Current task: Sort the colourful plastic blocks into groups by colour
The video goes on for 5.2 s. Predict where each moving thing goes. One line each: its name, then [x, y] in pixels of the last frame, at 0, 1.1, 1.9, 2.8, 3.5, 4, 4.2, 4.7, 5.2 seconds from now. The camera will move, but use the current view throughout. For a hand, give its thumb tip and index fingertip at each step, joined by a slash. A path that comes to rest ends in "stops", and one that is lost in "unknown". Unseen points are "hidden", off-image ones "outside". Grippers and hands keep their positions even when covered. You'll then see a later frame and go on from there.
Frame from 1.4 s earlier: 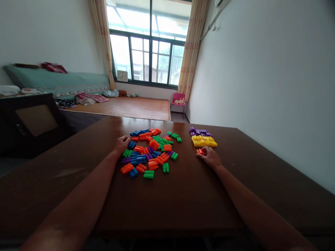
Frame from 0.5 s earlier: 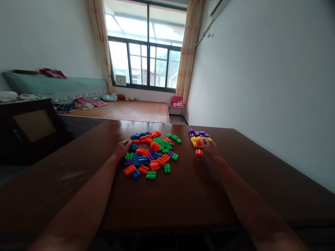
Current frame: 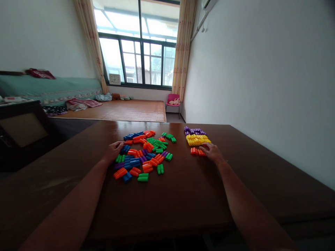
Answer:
orange plastic block: [201, 152] [195, 149] stops
orange plastic block: hidden hidden hidden [157, 147] [204, 154] [204, 155] [201, 151] [198, 152] [197, 152]
right hand: [200, 148]/[201, 146] [197, 150]/[197, 147] [195, 155]/[195, 152] [156, 147]/[157, 145] [206, 155]/[209, 154] [206, 158]/[205, 152] [203, 155]/[202, 149] [199, 152]/[199, 146] [161, 154]/[158, 151]

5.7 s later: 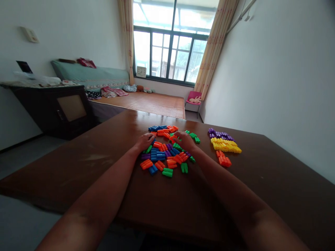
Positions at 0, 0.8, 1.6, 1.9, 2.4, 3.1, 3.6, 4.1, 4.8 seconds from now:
orange plastic block: [173, 139] [200, 156] [210, 144] [222, 147] [221, 151] hidden hidden hidden hidden
orange plastic block: hidden [186, 136] [186, 136] [186, 136] [186, 136] [186, 136] [184, 137] [198, 132] [225, 152]
right hand: [175, 139]/[173, 137] [197, 145]/[200, 150] [211, 151]/[209, 144] [222, 150]/[221, 144] [222, 153]/[220, 147] [198, 144]/[195, 142] [185, 138]/[181, 137] [199, 134]/[198, 132] [229, 156]/[226, 150]

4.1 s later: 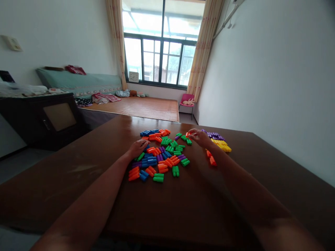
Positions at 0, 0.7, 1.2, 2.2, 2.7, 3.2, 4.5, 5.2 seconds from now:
orange plastic block: [188, 135] [216, 152] [217, 154] hidden hidden hidden hidden hidden
orange plastic block: [165, 132] [165, 132] [165, 132] [168, 131] [172, 134] [206, 137] [218, 152] hidden
left hand: [149, 142]/[151, 144] [149, 142]/[150, 143] [150, 141]/[151, 143] [149, 141]/[151, 145] [148, 140]/[152, 141] [142, 136]/[145, 135] [150, 143]/[150, 140] [150, 142]/[149, 140]
right hand: [190, 137]/[189, 134] [220, 156]/[218, 151] [220, 156]/[218, 152] [170, 134]/[167, 128] [173, 138]/[172, 134] [205, 140]/[204, 140] [218, 155]/[218, 150] [218, 163]/[218, 157]

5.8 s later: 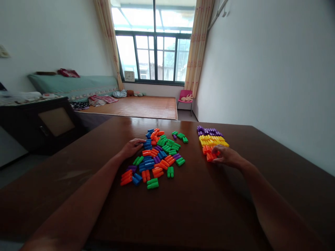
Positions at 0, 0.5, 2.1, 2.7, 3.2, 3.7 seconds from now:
orange plastic block: hidden hidden [220, 135] [220, 150] stops
orange plastic block: hidden hidden [156, 133] [175, 130] [228, 143] [229, 152]
left hand: [144, 145]/[146, 143] [145, 138]/[147, 137] [158, 140]/[158, 139] [172, 130]/[175, 126] [225, 141]/[229, 140] [224, 151]/[224, 148]
right hand: [213, 160]/[214, 155] [208, 148]/[208, 146] [218, 140]/[218, 132] [223, 155]/[220, 148] [233, 142]/[226, 139] [231, 148]/[229, 150]

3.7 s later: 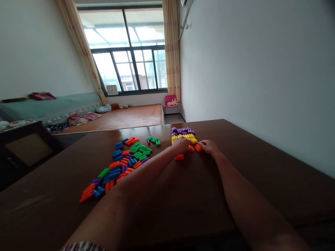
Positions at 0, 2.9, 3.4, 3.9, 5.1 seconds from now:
orange plastic block: hidden [142, 141] [140, 142] [173, 140] [189, 146]
left hand: [190, 149]/[192, 145] [143, 144]/[142, 137] [138, 142]/[140, 139] [172, 142]/[174, 140] [139, 133]/[140, 132]
right hand: [199, 144]/[199, 146] [202, 140]/[200, 138] [202, 141]/[200, 139] [183, 146]/[180, 135] [191, 147]/[192, 139]

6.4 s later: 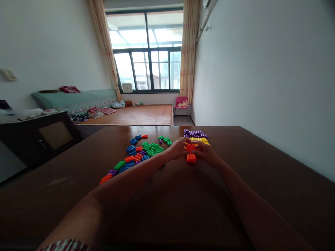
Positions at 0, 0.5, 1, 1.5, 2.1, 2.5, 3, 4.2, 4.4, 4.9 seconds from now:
orange plastic block: [191, 147] [210, 150] [209, 150] [209, 150] [209, 150] hidden hidden hidden hidden hidden
orange plastic block: hidden hidden hidden [134, 154] [185, 150] [189, 150] [198, 157] stops
orange plastic block: hidden hidden hidden hidden hidden hidden hidden [145, 170] [142, 168] [146, 158]
left hand: [193, 154]/[193, 143] [176, 151]/[181, 147] [140, 149]/[142, 146] [135, 158]/[136, 153] [187, 156]/[186, 146] [190, 159]/[192, 144] [144, 150]/[144, 146] [141, 179]/[150, 167] [143, 182]/[151, 169] [149, 166]/[154, 161]
right hand: [192, 152]/[189, 143] [211, 151]/[210, 148] [210, 153]/[210, 145] [216, 146]/[216, 141] [187, 155]/[186, 146] [194, 151]/[195, 146] [200, 162]/[202, 159] [199, 155]/[200, 156] [199, 155]/[200, 156] [196, 154]/[197, 156]

